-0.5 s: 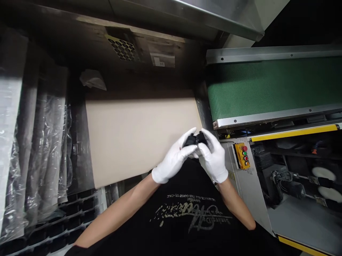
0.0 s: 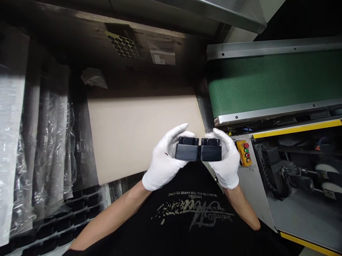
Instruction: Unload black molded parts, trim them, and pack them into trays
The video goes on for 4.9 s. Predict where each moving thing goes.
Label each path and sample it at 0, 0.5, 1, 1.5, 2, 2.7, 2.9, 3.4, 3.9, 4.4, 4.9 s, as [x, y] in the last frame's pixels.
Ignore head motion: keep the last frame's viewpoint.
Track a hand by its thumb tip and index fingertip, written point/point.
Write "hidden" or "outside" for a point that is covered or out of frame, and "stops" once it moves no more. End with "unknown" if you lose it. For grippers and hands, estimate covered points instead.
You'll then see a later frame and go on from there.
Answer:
black molded connector housing: [188, 149] [187, 153] [185, 152] [182, 149] [186, 147] [177, 143] [171, 151] [179, 153] [176, 151] [178, 153] [176, 157]
black molded connector housing: [211, 150] [211, 154] [209, 153] [206, 151] [198, 147] [205, 139] [202, 148] [197, 137] stops
left hand: [200, 159]/[187, 126] [198, 161]/[186, 129] [197, 159]/[183, 128] [194, 155]/[180, 125] [186, 147]/[188, 125] [175, 146]/[183, 138] [173, 150]/[181, 141] [182, 164]/[184, 149] [185, 164]/[185, 146] [189, 158]/[191, 148] [187, 160]/[190, 151]
right hand: [201, 152]/[211, 131] [201, 154]/[213, 133] [198, 154]/[212, 133] [199, 152]/[209, 128] [198, 145]/[192, 124] [206, 144]/[201, 132] [207, 147]/[199, 141] [196, 140]/[194, 133] [198, 141]/[194, 134] [198, 141]/[194, 135] [200, 140]/[197, 132]

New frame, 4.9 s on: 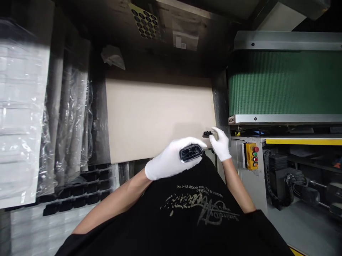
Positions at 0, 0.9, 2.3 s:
black molded connector housing: [191, 153] [200, 154] [203, 151]
left hand: [202, 158]/[206, 149] [208, 155]/[220, 147] [205, 150]/[219, 136]

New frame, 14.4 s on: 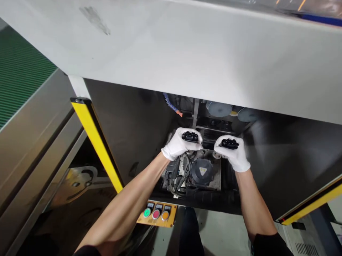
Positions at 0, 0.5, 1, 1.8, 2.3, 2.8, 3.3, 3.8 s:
black molded connector housing: outside outside outside outside hidden outside [188, 130] [188, 133]
black molded connector housing: outside outside outside outside outside outside [227, 138] [232, 140]
black molded connector housing: [190, 137] [187, 135] outside hidden hidden hidden hidden hidden
black molded connector housing: [229, 144] [191, 210] outside hidden hidden hidden hidden hidden
left hand: [203, 149]/[200, 142] [205, 142]/[198, 135] outside unknown

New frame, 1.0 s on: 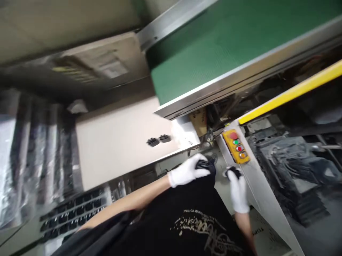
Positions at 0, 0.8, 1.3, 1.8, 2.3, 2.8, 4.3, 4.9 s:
black molded connector housing: [153, 142] [153, 142] [135, 169] [262, 161] outside outside hidden hidden
black molded connector housing: [165, 138] [163, 139] [190, 167] [279, 214] outside outside hidden outside
black molded connector housing: [203, 166] [107, 160] stops
black molded connector housing: [233, 172] [122, 155] stops
left hand: [211, 175]/[207, 166] [125, 155]/[120, 145] [140, 163]/[139, 163] [279, 160]/[276, 162] outside outside outside outside
right hand: [230, 173]/[227, 172] [153, 145]/[151, 137] [183, 168]/[184, 163] [275, 206]/[268, 206] outside outside outside outside

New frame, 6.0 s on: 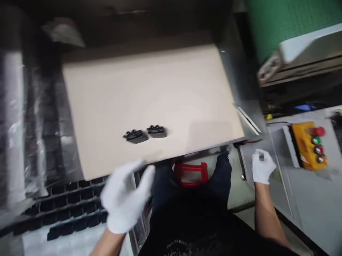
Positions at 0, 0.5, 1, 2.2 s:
black molded connector housing: [135, 136] [115, 170] [168, 177] [169, 188]
black air blow gun with hose: hidden [238, 141] hidden [206, 192]
left hand: [156, 167]/[146, 159] [131, 170]/[120, 165] [170, 177]/[174, 175] [171, 190]/[175, 184]
right hand: [256, 152]/[257, 148] [230, 142]/[236, 137] unknown

